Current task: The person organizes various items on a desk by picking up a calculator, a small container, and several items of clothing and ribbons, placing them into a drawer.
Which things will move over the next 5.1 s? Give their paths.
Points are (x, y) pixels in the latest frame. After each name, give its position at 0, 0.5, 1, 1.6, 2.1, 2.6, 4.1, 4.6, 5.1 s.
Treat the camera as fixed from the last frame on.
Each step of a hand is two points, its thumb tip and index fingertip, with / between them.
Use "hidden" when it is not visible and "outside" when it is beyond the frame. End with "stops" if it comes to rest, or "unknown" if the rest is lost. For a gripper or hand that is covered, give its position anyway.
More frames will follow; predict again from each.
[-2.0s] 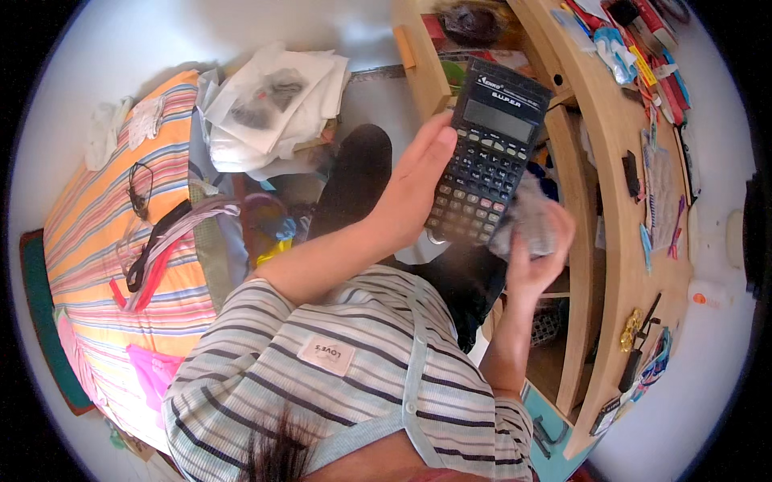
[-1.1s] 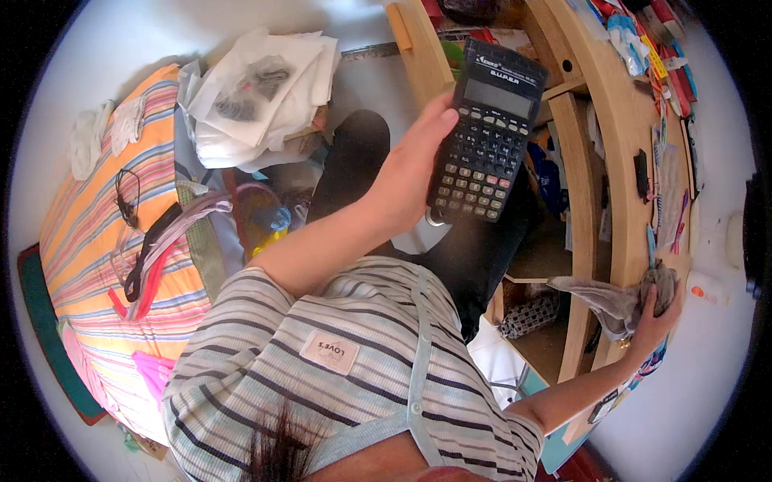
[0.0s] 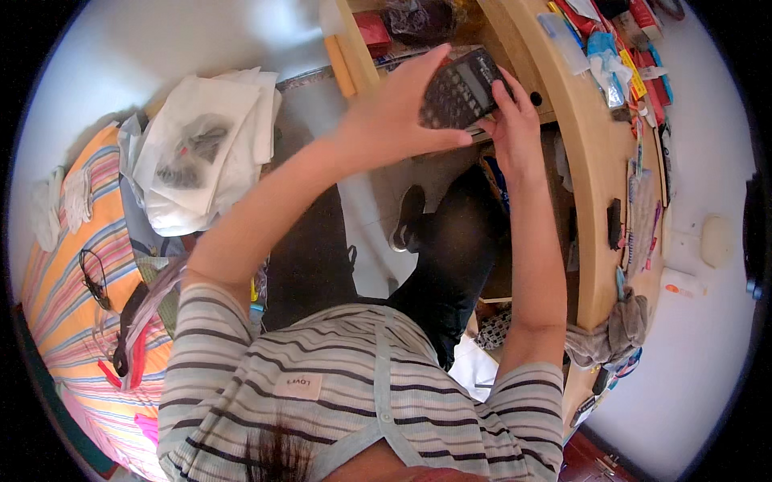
black calculator: (458, 92) (467, 86) (479, 107) hidden hidden hidden (466, 105) stops
blue and white wipes packet: (609, 70) (609, 70) (609, 70) (609, 70) (609, 70) (609, 70) (609, 70) (609, 70) (663, 82)
left hand: (461, 130)/(453, 42) (430, 96)/(458, 60) (464, 132)/(477, 100) (427, 90)/(426, 82) (449, 56)/(458, 42) (452, 140)/(488, 97) (409, 205)/(447, 167) (407, 203)/(432, 195) (400, 167)/(428, 147)
right hand: (493, 79)/(488, 65) (471, 192)/(495, 164) (475, 251)/(497, 227) (501, 361)/(514, 360) outside outside (637, 239)/(646, 220) (628, 93)/(630, 73) (679, 95)/(677, 79)

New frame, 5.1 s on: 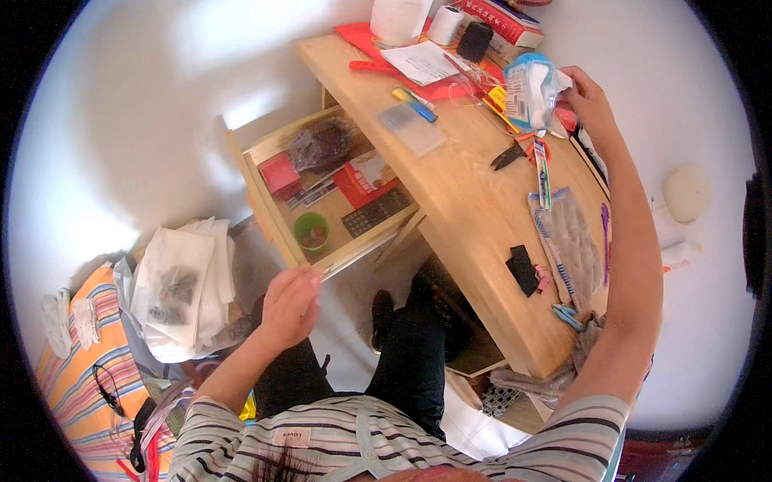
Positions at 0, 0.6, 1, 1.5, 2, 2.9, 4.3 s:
blue and white wipes packet: (531, 92) (495, 121) (582, 170) stops
red pen: (463, 71) (463, 71) (463, 71) (469, 85) (321, 216) (353, 175) hidden
clear flat plastic case: (411, 128) (411, 128) (411, 128) (411, 128) (411, 128) (451, 115) (320, 193)
left hand: (313, 294)/(318, 276) (316, 302)/(320, 278) (301, 284)/(296, 258) (295, 276)/(290, 245) (303, 242)/(311, 198) (335, 178)/(336, 176) (256, 228)/(248, 218)
right hand: (562, 89)/(552, 74) (509, 140)/(506, 113) (586, 159)/(594, 132) (483, 99)/(488, 86) (377, 220)/(369, 201) (459, 123)/(457, 112) (325, 196)/(330, 186)

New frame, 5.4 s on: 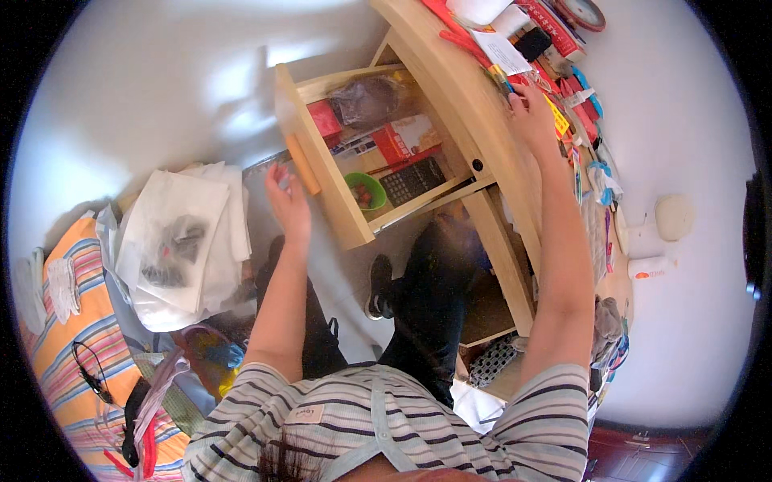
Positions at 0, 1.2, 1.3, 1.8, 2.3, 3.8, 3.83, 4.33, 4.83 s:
blue and yellow utility knife: (503, 83) (388, 195) (388, 196) (390, 202) (390, 202) hidden hidden hidden hidden
small green glue tube: (495, 82) (495, 82) (495, 82) (495, 82) (495, 66) (473, 353) stops
left hand: (291, 173)/(275, 162) (294, 172)/(276, 162) (295, 172)/(277, 161) (297, 170)/(280, 160) (285, 176)/(268, 163) (481, 370)/(468, 341) (482, 370)/(469, 341) (480, 369)/(467, 341) (474, 366)/(462, 340)
right hand: (509, 91)/(513, 79) (400, 186)/(396, 186) (397, 189)/(395, 185) (515, 80)/(516, 76) (504, 75)/(494, 75) (491, 349)/(459, 348) (492, 349)/(459, 349) (488, 348)/(459, 349) (486, 346)/(459, 348)

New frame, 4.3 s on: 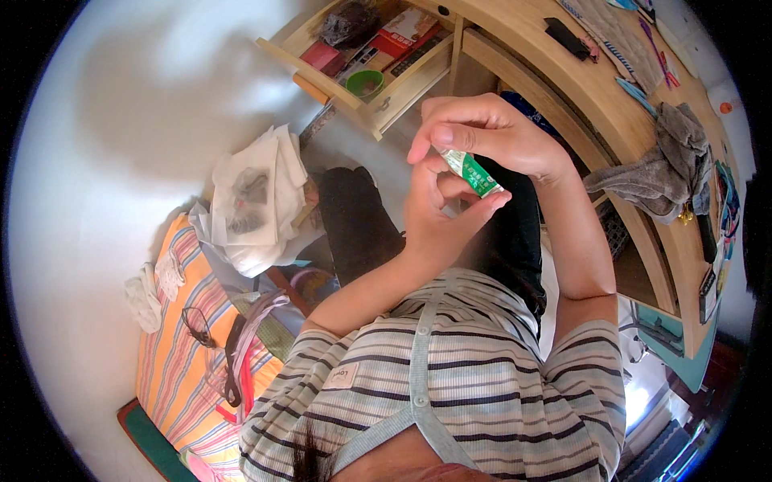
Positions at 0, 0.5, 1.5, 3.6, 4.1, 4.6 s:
left hand: (502, 198)/(463, 159) (498, 199)/(462, 163) (503, 201)/(473, 161) (447, 183)/(450, 163) (431, 156)/(432, 145) (439, 150)/(437, 136)
right hand: (438, 134)/(423, 155) (439, 134)/(431, 157) (461, 133)/(448, 159) (544, 298)/(544, 296) outside outside

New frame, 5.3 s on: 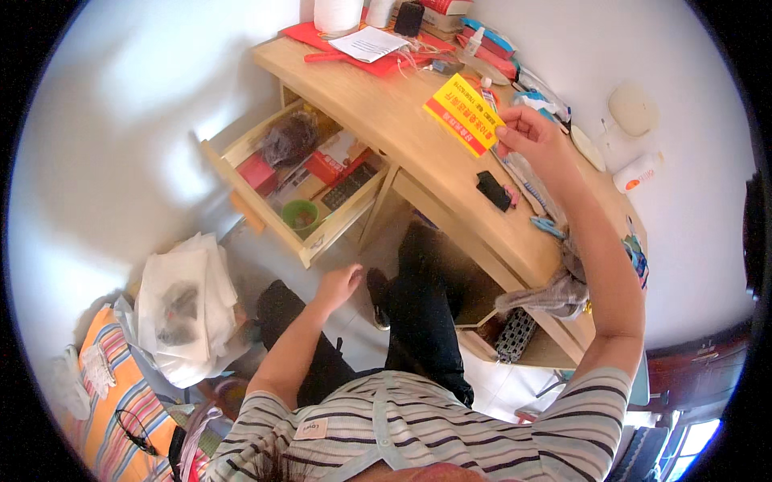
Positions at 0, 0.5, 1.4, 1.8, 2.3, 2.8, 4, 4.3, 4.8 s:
yellow and red card: (464, 114) (466, 275) (476, 340) hidden hidden hidden hidden hidden hidden
white oval item with translucent cord: (413, 58) (413, 58) (413, 58) (413, 58) (413, 58) (413, 58) (411, 67) (455, 51) (507, 34)
left hand: (358, 275)/(358, 265) (426, 271)/(436, 253) (457, 329)/(462, 319) (444, 335)/(448, 324) (400, 291)/(400, 287) (361, 290)/(360, 283) (363, 285)/(362, 277) stops
right hand: (499, 127)/(494, 118) (500, 249)/(483, 238) (505, 333)/(498, 316) (511, 431)/(513, 430) (471, 361)/(473, 357) (473, 96)/(467, 81) (412, 66)/(418, 57) (463, 27)/(461, 27) outside

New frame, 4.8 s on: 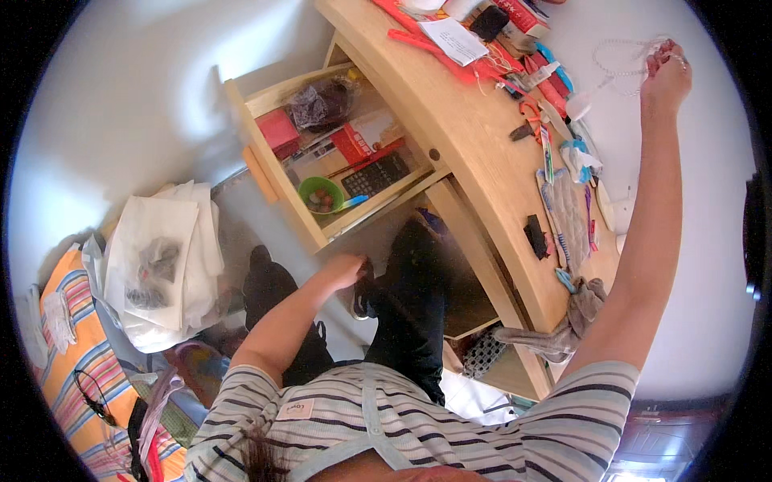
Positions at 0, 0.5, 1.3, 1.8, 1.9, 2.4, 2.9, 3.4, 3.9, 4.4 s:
white oval item with translucent cord: (597, 90) (367, 81) (302, 159) (312, 158) (312, 158) (312, 158) hidden hidden hidden hidden
green and black small box: (516, 84) (516, 84) (516, 84) (516, 84) (516, 84) (535, 79) (516, 147) (394, 271) (400, 264) (351, 181)
left hand: (362, 271)/(360, 261) (359, 269)/(356, 259) (366, 269)/(363, 256) (363, 272)/(362, 260) (362, 273)/(361, 261) (357, 274)/(364, 259) (385, 251)/(403, 248) (408, 292)/(379, 228) (386, 288)/(372, 248) (289, 291)/(271, 261)
right hand: (669, 43)/(662, 38) outside (309, 147)/(296, 125) (535, 59)/(545, 57) (526, 74)/(539, 72) (530, 70)/(545, 63) (522, 127)/(519, 95) (438, 269)/(448, 218) (424, 255)/(424, 216) (377, 167)/(369, 145)

